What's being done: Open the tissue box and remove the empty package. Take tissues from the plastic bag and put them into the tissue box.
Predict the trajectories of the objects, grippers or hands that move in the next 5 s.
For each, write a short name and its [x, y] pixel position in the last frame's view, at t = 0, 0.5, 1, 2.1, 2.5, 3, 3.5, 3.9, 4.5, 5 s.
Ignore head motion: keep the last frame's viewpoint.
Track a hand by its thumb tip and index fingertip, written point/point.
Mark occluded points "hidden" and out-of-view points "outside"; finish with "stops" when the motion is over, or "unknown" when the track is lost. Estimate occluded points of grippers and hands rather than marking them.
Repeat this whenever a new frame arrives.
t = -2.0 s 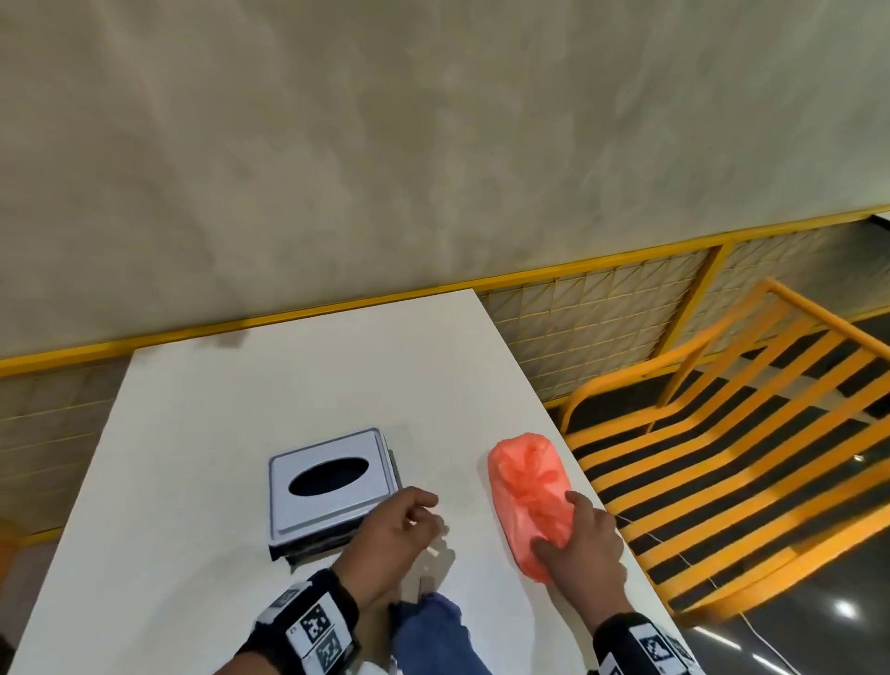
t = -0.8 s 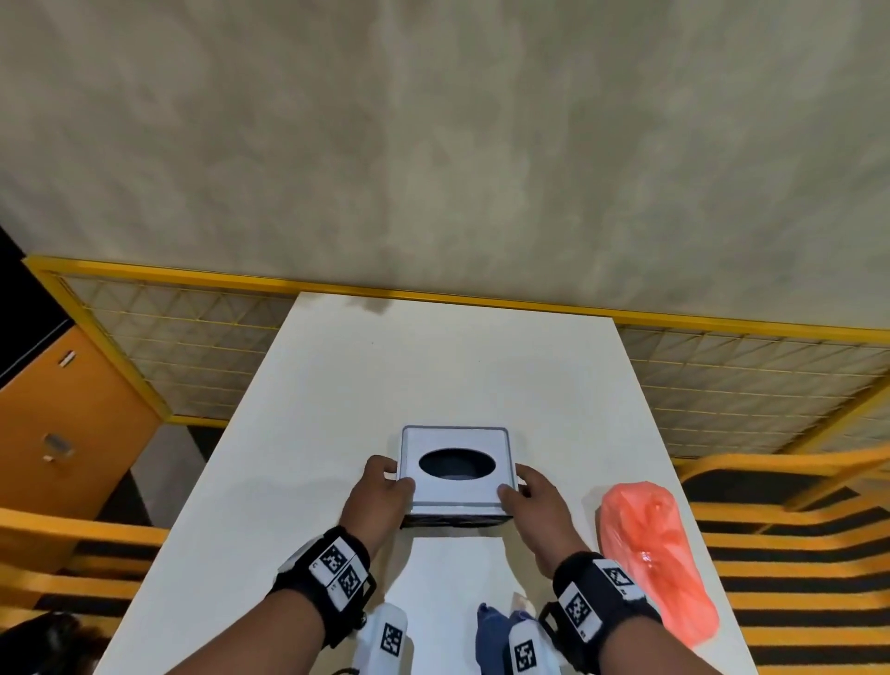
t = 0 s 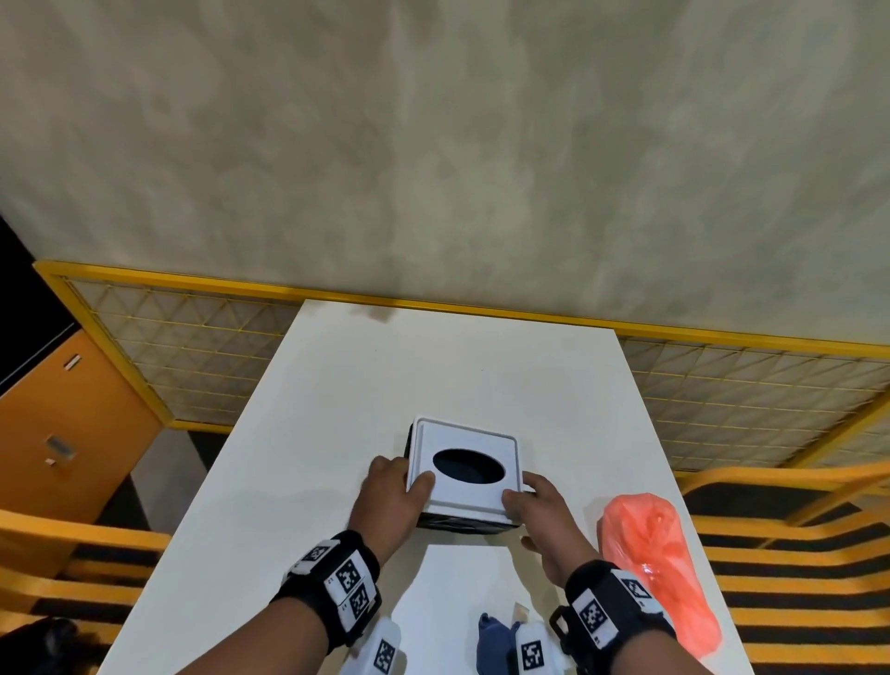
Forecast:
white tissue box lid with oval slot: [466, 470] [476, 454] [299, 434] [312, 499] stops
orange plastic bag: [658, 566] [658, 566] [658, 566] [659, 574] [700, 615] [724, 590] [710, 590] [697, 616] outside [685, 674]
left hand: [427, 471]/[414, 490] [439, 438]/[446, 454] [284, 455]/[281, 467] [470, 540]/[484, 523] [669, 619]/[608, 554] [685, 607]/[716, 577] [685, 605]/[691, 567] [651, 602]/[652, 582] [693, 660]/[709, 653] [631, 623]/[645, 574]
right hand: [506, 498]/[509, 480] [511, 485]/[513, 472] [558, 487]/[555, 476] [645, 626]/[670, 582] [696, 652]/[711, 619] [720, 606]/[716, 571] [727, 591]/[714, 585] [772, 631]/[754, 613] [755, 651]/[746, 636] outside

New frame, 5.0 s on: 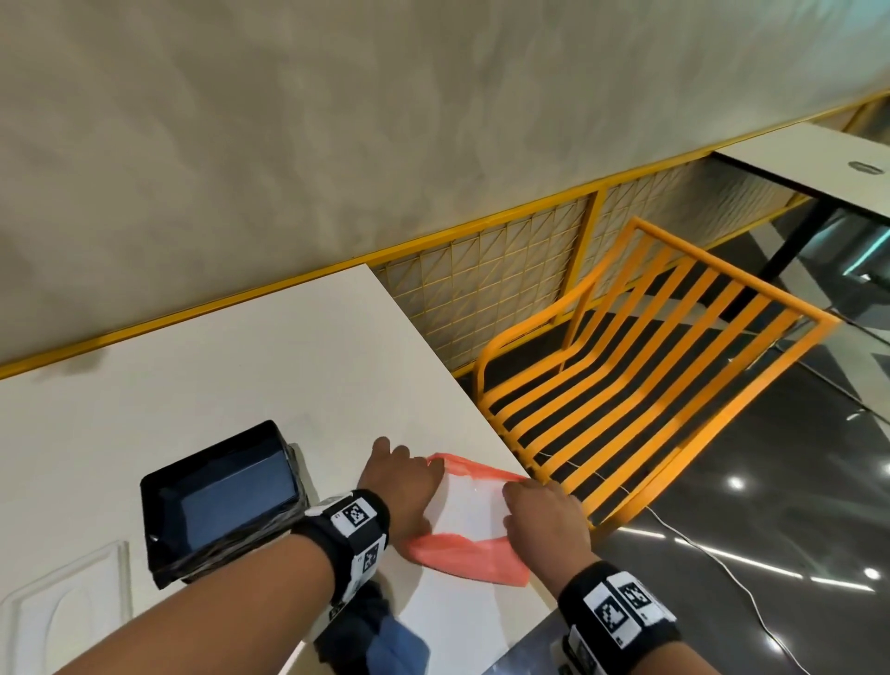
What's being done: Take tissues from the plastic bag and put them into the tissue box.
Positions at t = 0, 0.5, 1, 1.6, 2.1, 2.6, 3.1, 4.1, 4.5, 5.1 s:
orange plastic bag: [469, 526] [471, 528] [468, 532] [429, 540] [429, 540] [429, 540] [429, 540] [458, 534] [455, 533] outside
stack of white tissues: [470, 509] [470, 509] [470, 518] [463, 478] [265, 456] [255, 482] [263, 495] [240, 502] stops
stack of white tissues: hidden hidden hidden hidden hidden hidden hidden [469, 514] [455, 507] [452, 486]
left hand: [423, 516]/[426, 468] [448, 541]/[435, 477] [448, 532]/[456, 498] [415, 486]/[411, 483] [182, 487]/[145, 439] [156, 483]/[148, 448] [194, 507]/[207, 509] [447, 531]/[455, 512] [438, 513]/[431, 460] [429, 482]/[430, 450]
right hand: [507, 511]/[508, 498] [505, 531]/[498, 483] [500, 533]/[483, 491] [483, 497]/[483, 473] [287, 447]/[282, 431] [267, 460]/[244, 430] [229, 486]/[228, 490] [489, 516]/[473, 489] [490, 511]/[461, 489] [460, 500]/[444, 437]

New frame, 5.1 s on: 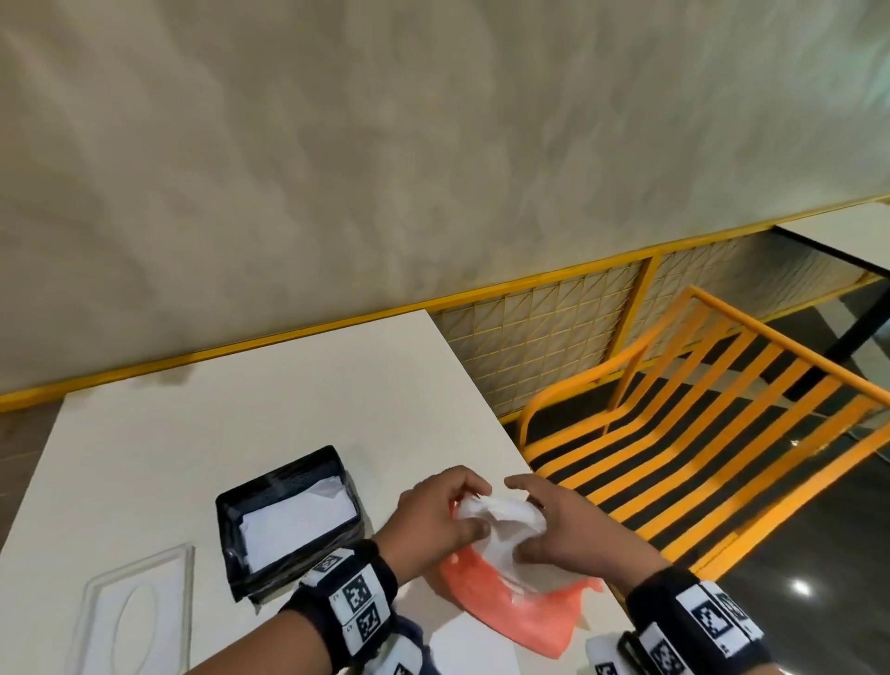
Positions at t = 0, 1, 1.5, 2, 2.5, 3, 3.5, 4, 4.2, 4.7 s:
orange plastic bag: [510, 596] [510, 596] [510, 596] [510, 596] [510, 596] [510, 596] [510, 596] [510, 596] [489, 578] [522, 583]
stack of white tissues: [506, 536] [346, 418] [304, 431] [284, 450] [266, 528] [272, 516] [268, 518] [285, 513] [271, 527] [271, 527]
left hand: [484, 528]/[487, 497] [240, 414]/[311, 395] [218, 416]/[280, 412] [185, 412]/[243, 410] [250, 483]/[230, 486] [239, 528]/[234, 503] [271, 564]/[252, 592] [244, 575]/[250, 576] [306, 551]/[313, 534] [485, 565]/[502, 552]
right hand: [515, 551]/[500, 485] [342, 429]/[352, 386] [309, 434]/[322, 388] [302, 445]/[302, 402] [294, 522]/[280, 498] [332, 498]/[325, 493] [291, 548]/[323, 555] [348, 519]/[338, 517] [498, 513]/[486, 527] [548, 576]/[533, 545]

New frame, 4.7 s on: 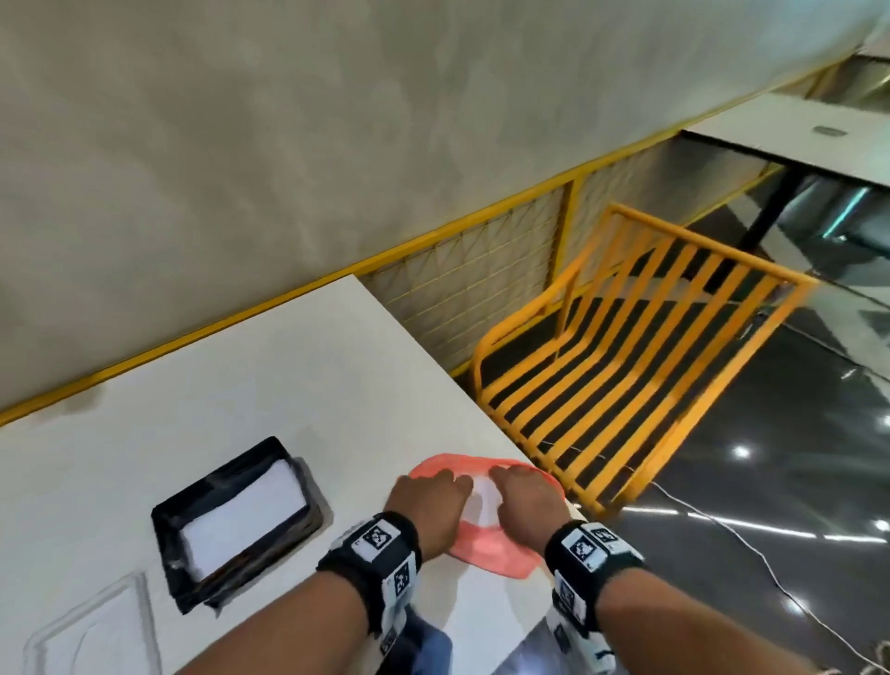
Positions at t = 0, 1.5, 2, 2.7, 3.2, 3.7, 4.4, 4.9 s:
orange plastic bag: [484, 518] [371, 501] stops
stack of white tissues: [481, 501] [403, 407] [241, 387] [233, 389] [198, 437] [192, 457] [249, 505] [242, 520]
left hand: [445, 512]/[461, 494] [355, 427]/[360, 396] [68, 417]/[164, 361] [28, 436]/[124, 390] [74, 484]/[4, 408] [98, 503]/[87, 475] [170, 528]/[154, 548] [177, 541]/[180, 522]
right hand: [508, 505]/[491, 480] [417, 409]/[400, 376] [234, 403]/[237, 359] [218, 421]/[203, 372] [182, 460]/[162, 412] [192, 455]/[179, 426] [270, 483]/[268, 491] [230, 501]/[225, 486]

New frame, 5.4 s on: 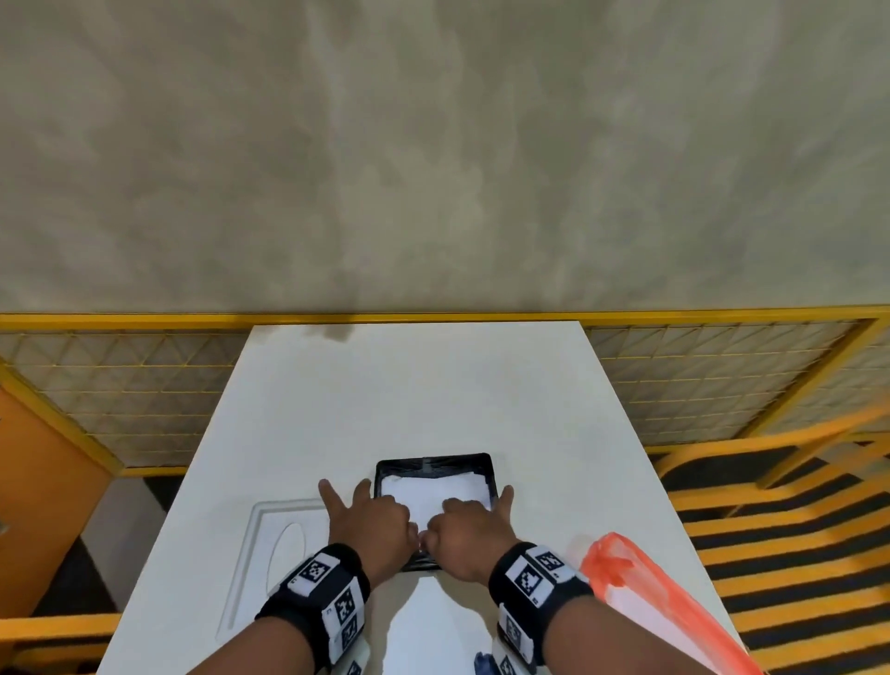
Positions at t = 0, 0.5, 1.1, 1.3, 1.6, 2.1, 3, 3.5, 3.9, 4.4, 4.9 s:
orange plastic bag: [654, 605] [676, 657] outside outside outside [635, 662] stops
stack of white tissues: [434, 500] [449, 519] [449, 519] [449, 519] [449, 519] [449, 519] [449, 519] [449, 519] [449, 519] hidden hidden
stack of white tissues: hidden [620, 637] [620, 637] [625, 650] [651, 625] [629, 541] [452, 504] [438, 462] [418, 458] [438, 516] [437, 504]
left hand: [403, 522]/[391, 547] [539, 550]/[545, 551] [648, 654]/[695, 640] outside/[681, 638] [633, 657]/[665, 616] [656, 564]/[632, 537] [425, 508]/[430, 483] [356, 432]/[402, 432] [317, 442]/[394, 423] [389, 504]/[387, 506] [391, 489]/[390, 483]
right hand: [432, 529]/[443, 542] [672, 619]/[654, 626] outside/[676, 649] outside/[684, 668] outside/[718, 669] [703, 568]/[697, 540] [517, 533]/[490, 492] [480, 471]/[470, 455] [460, 471]/[452, 455] [489, 514]/[481, 486] [486, 479]/[477, 447]

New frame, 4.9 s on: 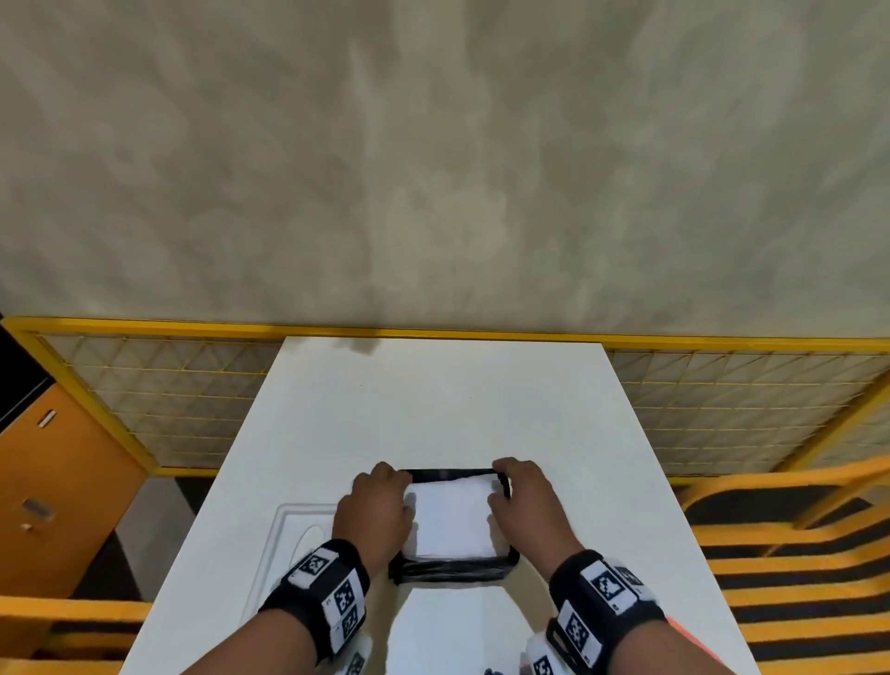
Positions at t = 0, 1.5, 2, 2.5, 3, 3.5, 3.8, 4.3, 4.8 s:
orange plastic bag: [688, 637] outside outside outside outside outside outside hidden hidden
stack of white tissues: [452, 518] [426, 513] [426, 513] [426, 513] [426, 513] [426, 513] hidden hidden hidden
stack of white tissues: hidden outside outside [763, 596] [610, 562] [537, 506] [515, 460] [494, 441] [472, 447]
left hand: [408, 497]/[407, 491] outside/[644, 640] outside/[624, 624] [700, 598]/[660, 559] [623, 544]/[617, 517] [537, 497]/[536, 474] [508, 448]/[516, 427] [444, 414]/[460, 398] [433, 415]/[440, 407]
right hand: [500, 493]/[493, 461] outside outside [764, 607]/[764, 558] [615, 543]/[620, 476] [616, 473]/[573, 476] [576, 472]/[529, 446] [545, 438]/[537, 407] [504, 478]/[518, 430]

